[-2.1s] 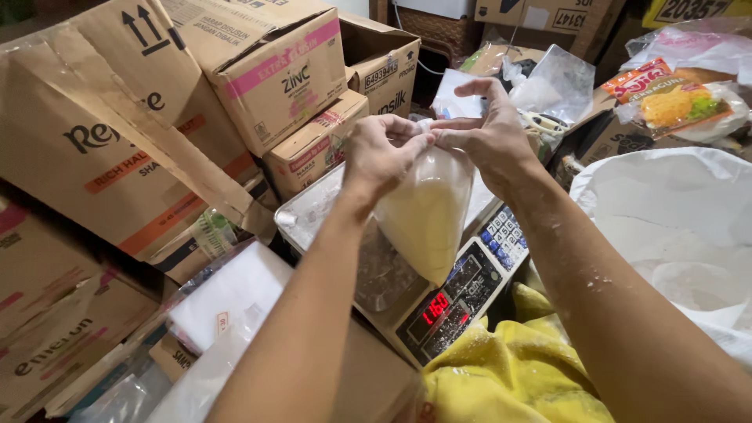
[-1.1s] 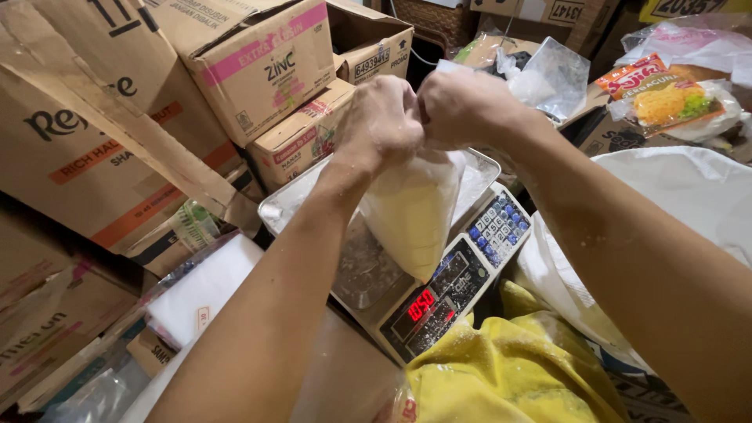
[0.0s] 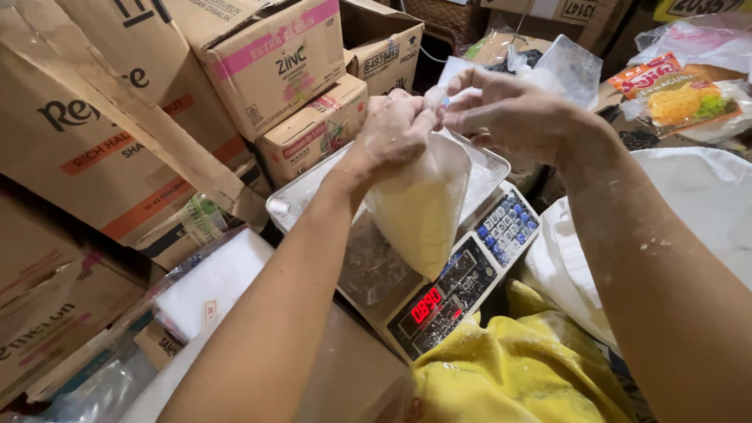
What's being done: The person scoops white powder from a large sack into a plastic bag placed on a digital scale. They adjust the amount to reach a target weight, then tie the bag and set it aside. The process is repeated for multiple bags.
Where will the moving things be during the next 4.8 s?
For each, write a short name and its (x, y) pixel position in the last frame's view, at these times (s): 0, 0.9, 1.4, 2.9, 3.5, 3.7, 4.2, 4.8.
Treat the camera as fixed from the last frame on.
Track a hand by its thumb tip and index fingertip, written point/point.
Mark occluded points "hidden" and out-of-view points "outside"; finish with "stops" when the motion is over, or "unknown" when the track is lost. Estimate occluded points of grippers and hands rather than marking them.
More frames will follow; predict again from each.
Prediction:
knotted plastic bag of white powder: (419, 202) (428, 216) (417, 197) outside outside outside stops
left hand: (431, 108)/(434, 123) (422, 96)/(436, 113) (348, 174)/(374, 184) outside outside outside outside outside
right hand: (446, 122)/(445, 107) (414, 129)/(430, 120) (406, 110)/(434, 127) outside outside outside outside outside

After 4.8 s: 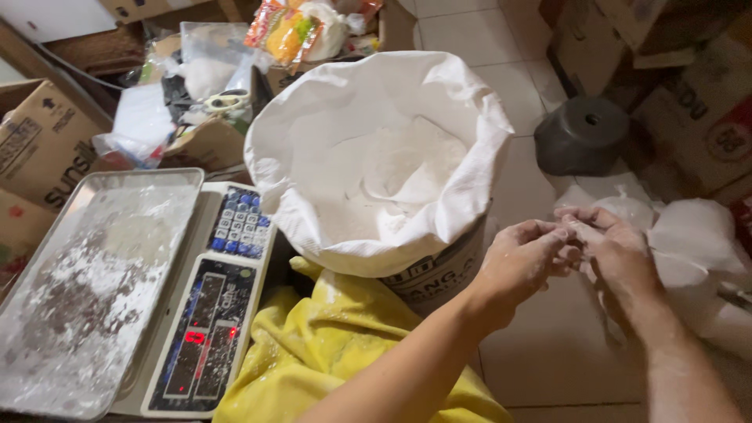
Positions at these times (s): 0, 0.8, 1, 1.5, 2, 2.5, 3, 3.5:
left hand: (564, 228)/(572, 236) (259, 295)/(278, 279) (147, 350)/(165, 330) outside outside outside outside outside
right hand: (571, 221)/(563, 213) (315, 241)/(309, 237) (203, 308)/(203, 307) outside outside outside outside outside

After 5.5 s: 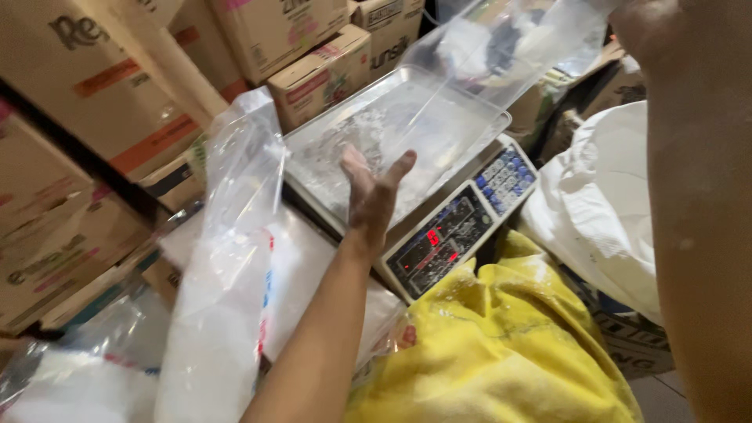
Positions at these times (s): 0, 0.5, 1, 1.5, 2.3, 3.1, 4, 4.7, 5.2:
open clear plastic bag: (517, 53) (556, 88) (468, 146) (412, 171) (413, 156) (444, 143) (466, 153) (498, 175) (491, 165)
left hand: (406, 157)/(352, 155) (433, 156)/(436, 159) (462, 155)/(461, 182) (334, 151)/(319, 148) (468, 150)/(434, 152) (490, 164)/(478, 169) (439, 167)/(448, 167) (440, 118)/(453, 139) (440, 165)/(441, 149)
right hand: outside (677, 37)/(708, 31) (485, 170)/(474, 177) (511, 159)/(508, 166) (485, 175)/(477, 180) (480, 190)/(471, 196) (514, 181)/(500, 176) (559, 159)/(522, 145) (546, 181)/(533, 169)

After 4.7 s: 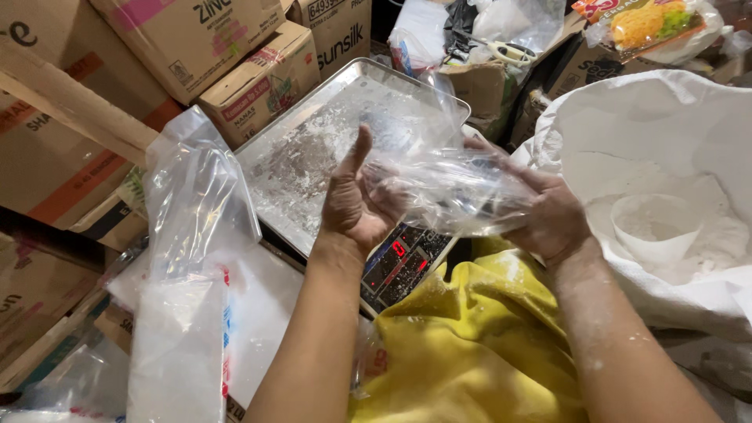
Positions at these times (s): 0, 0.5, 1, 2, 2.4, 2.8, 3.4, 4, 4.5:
open clear plastic bag: (447, 182) (442, 167) (479, 157) (549, 146) (552, 142) (557, 139) (563, 142) (552, 138) (553, 139)
translucent plastic scoop cup: (656, 227) (656, 227) (653, 236) (650, 248) (639, 246) (674, 152) (631, 178) (593, 202) hidden
left hand: (369, 131)/(394, 146) (390, 172)/(389, 154) (429, 171)/(452, 145) (517, 176)/(527, 145) (513, 174)/(524, 141) (511, 174)/(525, 140) (517, 174)/(533, 143) (502, 177)/(523, 149) (494, 174)/(515, 139)
right hand: (512, 156)/(470, 144) (501, 181)/(488, 167) (511, 173)/(502, 134) (662, 232)/(668, 221) (669, 241)/(668, 226) (626, 196)/(674, 123) (591, 254)/(557, 218) (602, 212)/(595, 172) (577, 246)/(563, 224)

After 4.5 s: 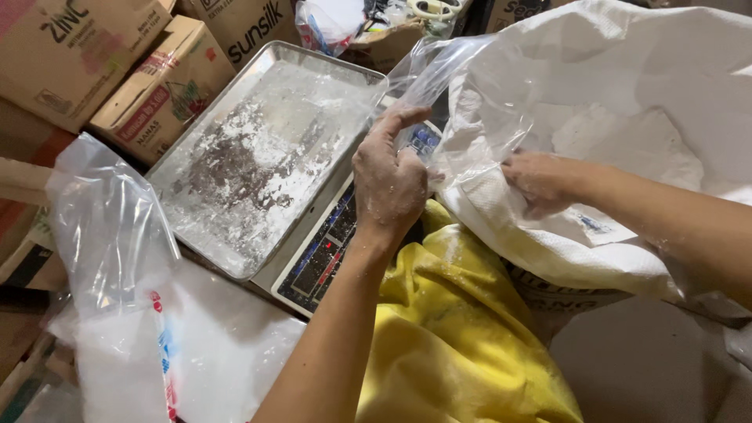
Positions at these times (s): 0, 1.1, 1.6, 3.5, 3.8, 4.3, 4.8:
open clear plastic bag: (458, 106) (466, 119) (480, 128) (420, 136) (440, 144) (446, 149) (446, 156)
translucent plastic scoop cup: hidden (598, 146) (637, 64) hidden (603, 87) (553, 139) (551, 192)
left hand: (401, 155)/(422, 111) (468, 136)/(436, 78) (554, 62)/(551, 68) (389, 85)/outside (416, 99)/(421, 14) (428, 109)/(435, 29) (426, 122)/(434, 42)
right hand: (529, 207)/(513, 185) (651, 135)/(642, 114) (662, 25)/(660, 4) unknown

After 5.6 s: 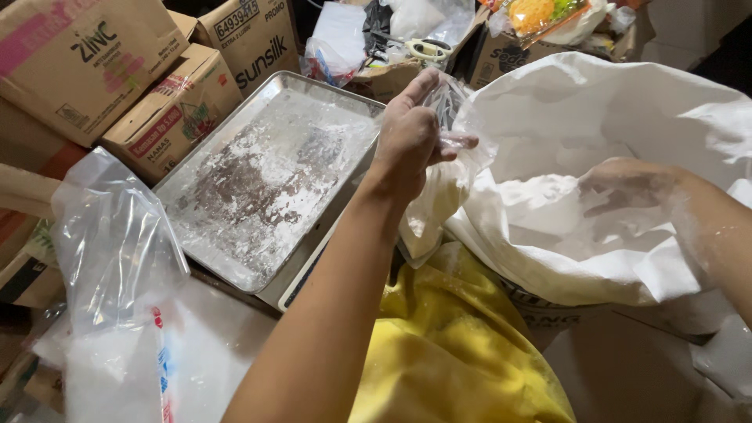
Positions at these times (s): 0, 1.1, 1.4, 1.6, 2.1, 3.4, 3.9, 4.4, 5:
open clear plastic bag: (444, 176) (471, 178) (468, 175) (463, 175) (449, 173) (482, 168) (471, 165) (467, 167) (471, 172)
translucent plastic scoop cup: (546, 206) (556, 60) (548, 54) (539, 51) (527, 34) (583, 145) (527, 172) (547, 212) (586, 139)
left hand: (430, 132)/(434, 71) (505, 88)/(516, 81) (494, 82)/(511, 55) (480, 85)/(500, 33) (445, 99)/(452, 38) (490, 97)/(496, 33) (475, 102)/(483, 35) (466, 104)/(472, 37) (475, 98)/(482, 37)
right hand: (586, 186)/(584, 187) (521, 99)/(573, 31) (514, 97)/(554, 24) (505, 92)/(557, 19) (498, 85)/(562, 1) (547, 155)/(642, 136) (489, 174)/(541, 155) (531, 180)/(541, 188) (629, 126)/(649, 123)

